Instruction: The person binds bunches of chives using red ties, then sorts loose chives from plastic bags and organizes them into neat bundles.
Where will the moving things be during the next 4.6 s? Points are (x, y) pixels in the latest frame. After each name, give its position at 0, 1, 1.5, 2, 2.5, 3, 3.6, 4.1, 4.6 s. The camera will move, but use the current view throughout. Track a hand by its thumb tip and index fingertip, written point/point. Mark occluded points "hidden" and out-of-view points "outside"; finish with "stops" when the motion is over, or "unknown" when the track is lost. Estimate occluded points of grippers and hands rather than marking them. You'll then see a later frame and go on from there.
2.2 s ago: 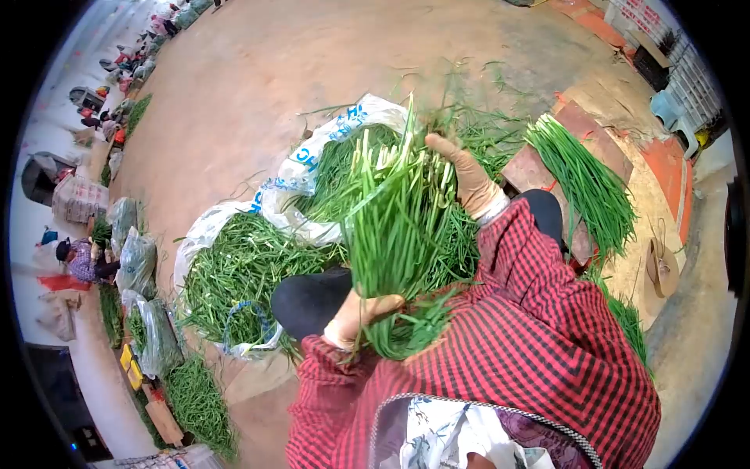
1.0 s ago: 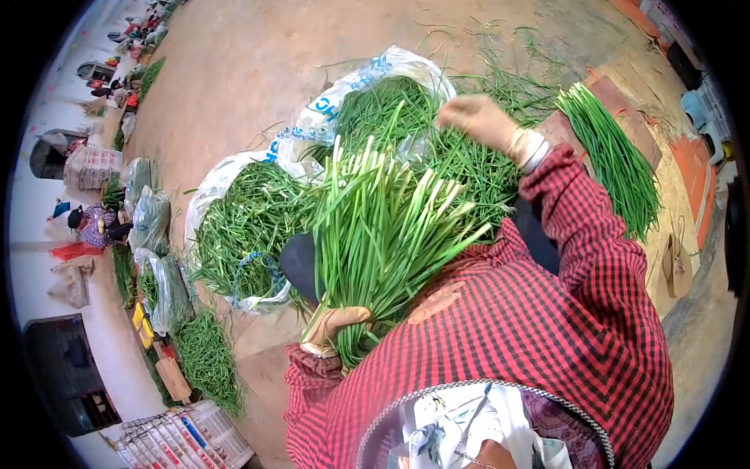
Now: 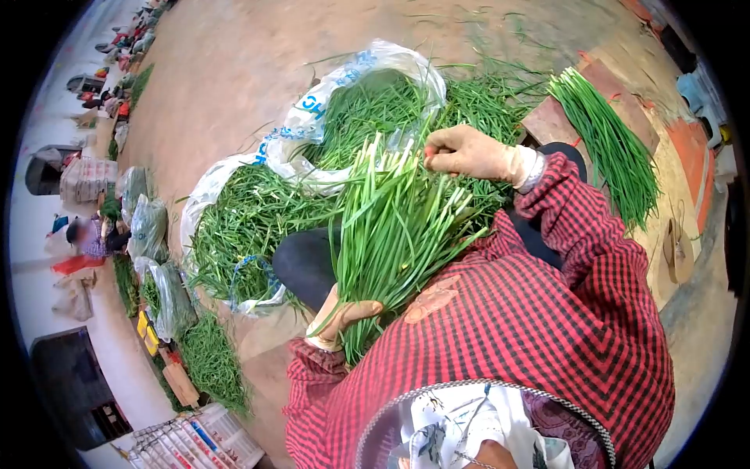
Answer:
bunch of green chives: (393, 234) (406, 238) (389, 237) (367, 232) (355, 229) (361, 233) (353, 223) (354, 226) (385, 237)
left hand: (380, 304)/(381, 282) (391, 302)/(397, 268) (375, 311)/(378, 282) (345, 298)/(333, 248) (310, 290)/(317, 241) (311, 293)/(323, 241) (315, 285)/(317, 239) (320, 281)/(311, 245) (329, 285)/(339, 254)
right hand: (428, 161)/(431, 159) (441, 157)/(436, 148) (439, 192)/(413, 160) (448, 168)/(441, 131) (444, 207)/(444, 204) (415, 198)/(409, 179) (398, 210)/(401, 201) (415, 193)/(412, 168) (405, 143)/(405, 114)

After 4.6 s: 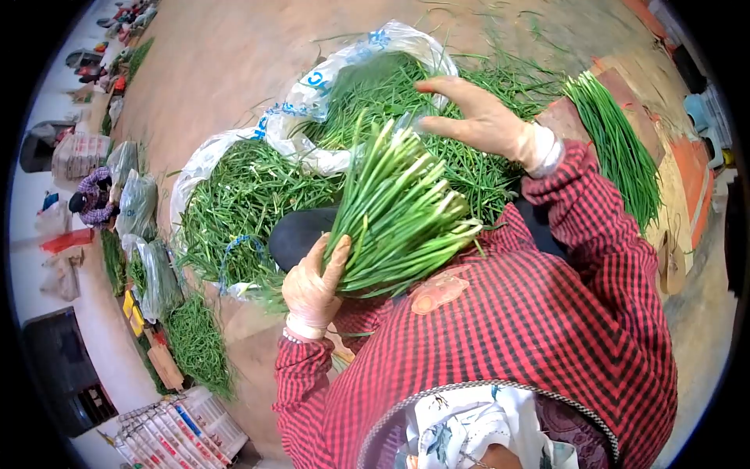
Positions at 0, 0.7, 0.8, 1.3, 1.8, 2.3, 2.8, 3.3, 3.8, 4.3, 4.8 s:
bunch of green chives: (396, 223) (419, 226) (419, 227) (418, 230) (421, 231) (423, 237) (430, 237) (428, 238) (435, 236) (344, 189) (370, 191)
left hand: (332, 272)/(346, 238) (349, 266)/(367, 247) (351, 267)/(368, 248) (348, 274)/(364, 253) (351, 273)/(368, 254) (353, 276)/(371, 256) (358, 274)/(376, 255) (358, 276)/(377, 256) (363, 276)/(378, 250) (352, 263)/(348, 243) (372, 261)/(383, 246)
right hand: (428, 124)/(427, 96) (451, 165)/(439, 156) (442, 172)/(431, 166) (494, 112)/(493, 104) (439, 175)/(423, 169) (485, 87)/(479, 84) (435, 144)/(423, 149) (503, 62)/(501, 52) (420, 148)/(418, 159) (458, 99)/(453, 96) (424, 108)/(415, 80)

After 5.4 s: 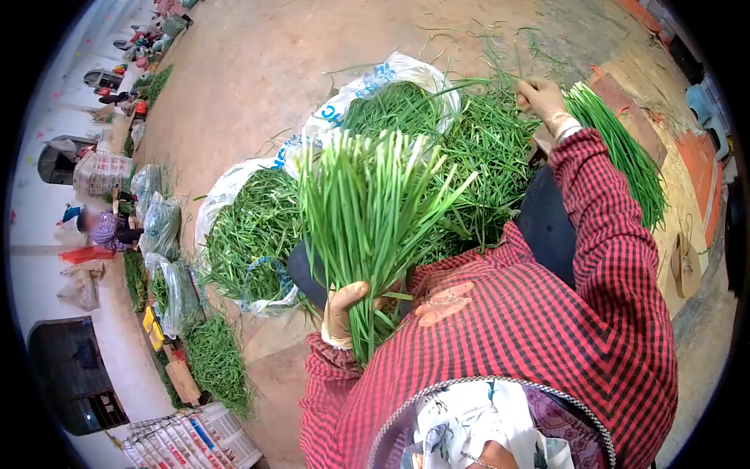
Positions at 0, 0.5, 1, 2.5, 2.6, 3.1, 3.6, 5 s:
bunch of green chives: (369, 217) (352, 214) (357, 216) (429, 152) (439, 143) (422, 202) (429, 234) (422, 171)
left hand: (361, 285)/(379, 269) (346, 279)/(366, 278) (349, 283)/(368, 285) (457, 208)/(473, 203) (460, 225)/(465, 196) (371, 181)/(382, 153) (383, 190)/(402, 150) (350, 140)/(348, 94)
right hand: (512, 87)/(513, 91) (423, 211)/(418, 201) (451, 155)/(439, 149) (430, 146)/(406, 148) (441, 145)/(415, 141) (426, 195)/(407, 193) (428, 173)/(416, 144) (401, 181)/(384, 122)

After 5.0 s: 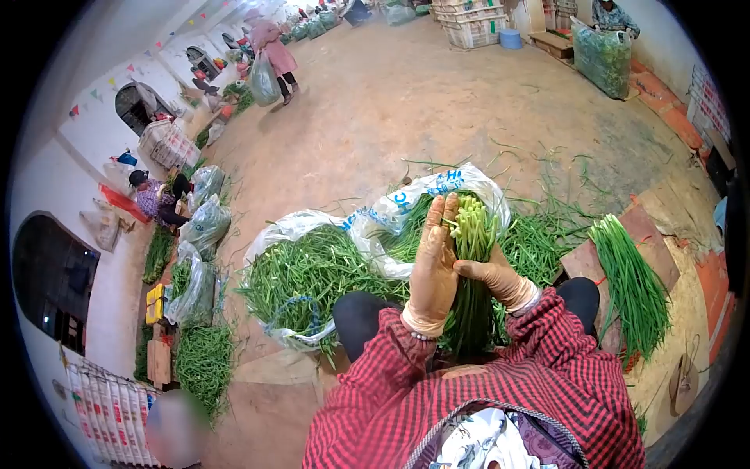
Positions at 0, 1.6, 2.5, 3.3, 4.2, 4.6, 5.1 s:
bunch of green chives: (472, 264) (622, 253) (615, 253) (628, 269) (625, 275) (622, 269) (635, 267)
red tie: (600, 279) hidden (583, 283) (603, 281) (603, 264) (610, 262) (619, 263)
left hand: (434, 230)/(439, 198) (602, 275)/(598, 270) (592, 266)/(596, 267) (611, 266)/(612, 267) (607, 256)/(606, 258) (610, 253)/(607, 256) (610, 238)/(607, 235)
right hand: (455, 268)/(453, 224) (645, 226)/(641, 225) (627, 241)/(628, 240) (617, 244)/(617, 241) (616, 260)/(616, 246) (618, 254)/(616, 250) (638, 238)/(633, 242)

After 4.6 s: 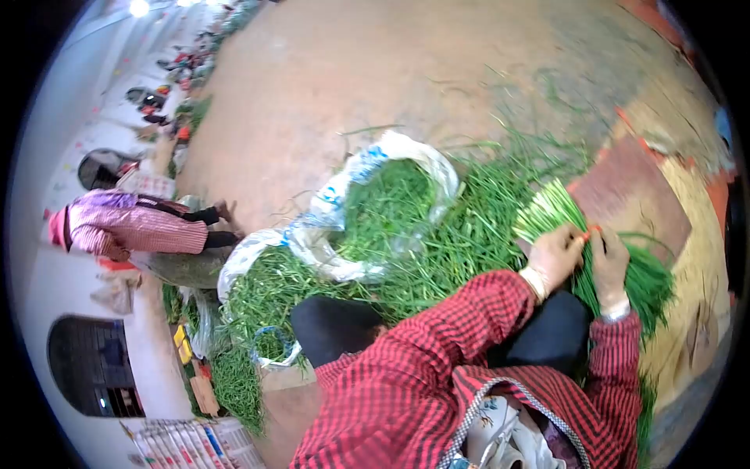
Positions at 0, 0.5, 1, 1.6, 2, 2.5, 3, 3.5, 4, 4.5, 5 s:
bunch of green chives: (600, 256) (619, 257) (605, 249) (607, 221) (615, 189) (599, 192) (594, 222) (598, 223) (555, 210) (661, 183) (614, 184)
neat bundle of green chives: (600, 256) (617, 258) (595, 249) (595, 220) (583, 188) (573, 199) (575, 232) (581, 224) (510, 240) (654, 250) (642, 222)
red tie: (588, 233) (598, 238) (597, 251) (579, 218) (579, 197) (563, 192) (558, 218) (565, 248) (521, 224) (608, 251) (652, 304)
left hand: (581, 236)/(578, 237) (579, 217)/(574, 208) (581, 260)/(593, 211) (571, 257)/(568, 204) (589, 266)/(576, 156) (562, 233)/(551, 190) (543, 251)/(539, 216) (551, 261)/(548, 207) (536, 254)/(522, 199) (600, 290)/(597, 230) (579, 238)/(589, 235)
right hand: (594, 234)/(592, 226) (623, 215)/(616, 219) (608, 238)/(603, 240) (584, 268)/(579, 281) (586, 254)/(608, 221) (560, 262)/(561, 254) (556, 227)/(558, 211) (582, 247)/(580, 261) (557, 204)/(549, 219) (629, 252)/(647, 231) (611, 286)/(614, 259)

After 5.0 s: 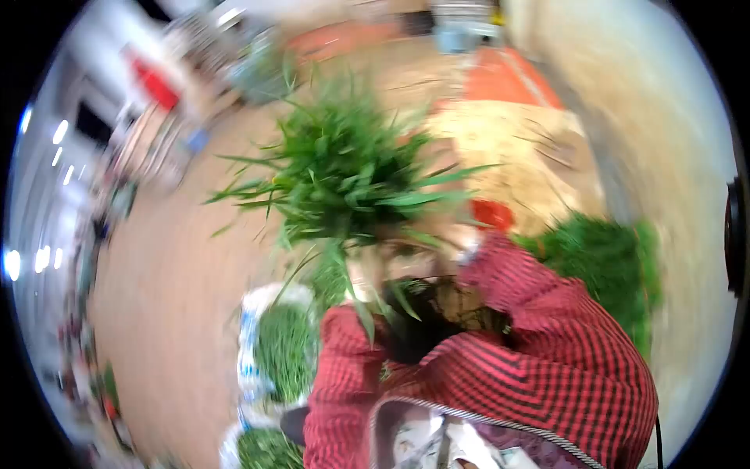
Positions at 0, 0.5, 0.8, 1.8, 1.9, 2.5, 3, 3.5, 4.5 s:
bunch of green chives: (352, 188) (452, 188) (609, 261) hidden hidden hidden hidden hidden hidden
neat bundle of green chives: (352, 188) (452, 188) (609, 261) hidden hidden hidden hidden hidden hidden
red tie: (408, 202) (468, 180) (662, 241) hidden hidden hidden hidden hidden hidden
red tie: hidden hidden hidden hidden hidden hidden hidden (445, 223) (498, 230)
left hand: (367, 236)/(373, 227) (428, 219)/(446, 199) (532, 302)/(533, 281) (310, 354)/(312, 348) (316, 367)/(318, 363) (332, 369)/(333, 365) (327, 377)/(329, 372) (380, 284)/(373, 272) (455, 235)/(464, 245)
right hand: (378, 232)/(372, 220) (496, 265)/(482, 239) (673, 251)/(656, 230) (485, 229)/(482, 221) (467, 228)/(463, 225) (474, 223)/(468, 226) (492, 200)/(488, 204) (462, 231)/(458, 231) (479, 261)/(480, 258)

